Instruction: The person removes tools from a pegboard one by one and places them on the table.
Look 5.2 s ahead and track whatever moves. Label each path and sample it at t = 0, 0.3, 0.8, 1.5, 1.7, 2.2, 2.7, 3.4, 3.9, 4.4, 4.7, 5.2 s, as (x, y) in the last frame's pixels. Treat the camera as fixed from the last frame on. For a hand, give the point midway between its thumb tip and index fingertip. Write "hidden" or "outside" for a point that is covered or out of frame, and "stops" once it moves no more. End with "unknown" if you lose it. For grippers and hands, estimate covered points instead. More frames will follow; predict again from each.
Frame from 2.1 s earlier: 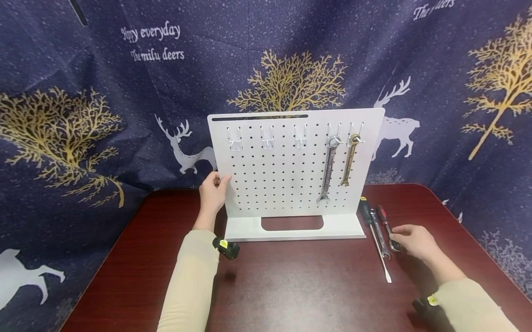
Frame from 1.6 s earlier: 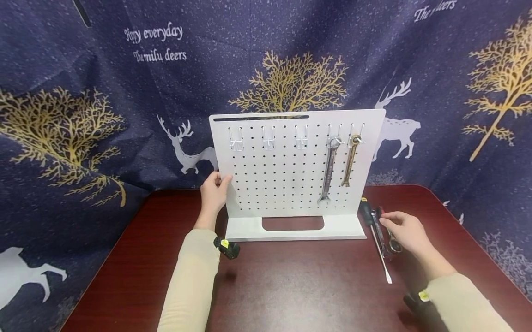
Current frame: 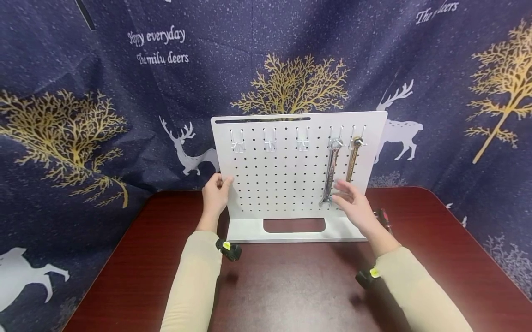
large silver combination wrench: (331, 172) (329, 173) (325, 176) (332, 180) (334, 183) (338, 187) (339, 186) (353, 186) (369, 192) (385, 201) (390, 205) (403, 217)
right hand: (334, 188) (329, 185) (321, 192) (325, 208) (327, 213) (333, 215) (334, 215) (348, 216) (362, 219) (381, 225) (393, 227) (408, 237)

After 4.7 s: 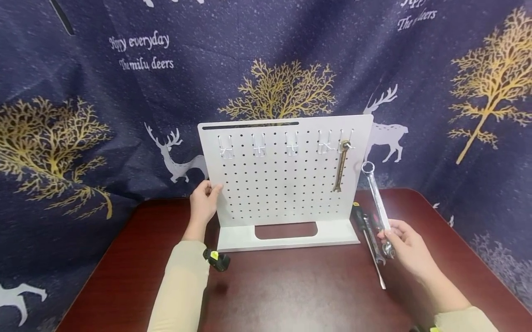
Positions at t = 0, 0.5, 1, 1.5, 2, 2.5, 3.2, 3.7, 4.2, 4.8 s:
large silver combination wrench: (379, 207) (392, 219) (395, 229) (395, 232) stops
right hand: (383, 229) (398, 238) (404, 245) (404, 246) (401, 245) (403, 245) (382, 225) (365, 208) (354, 189) (341, 171)

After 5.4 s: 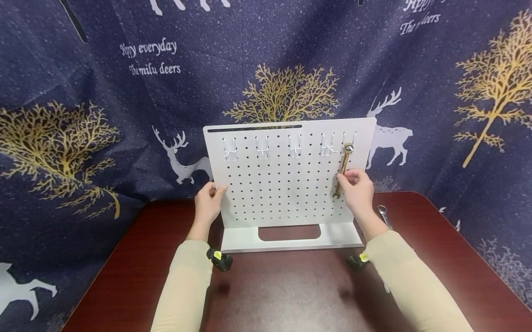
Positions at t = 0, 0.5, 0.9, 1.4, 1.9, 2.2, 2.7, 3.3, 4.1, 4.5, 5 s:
gold combination wrench: (343, 172) (344, 175) (347, 177) (351, 182) (355, 184) (357, 185) (365, 187) (382, 202) (403, 216) (407, 223) (409, 235)
right hand: (342, 175) (341, 186) (343, 192) (347, 199) (351, 203) (354, 204) (361, 208) (377, 221) (403, 232) (410, 238) (415, 247)

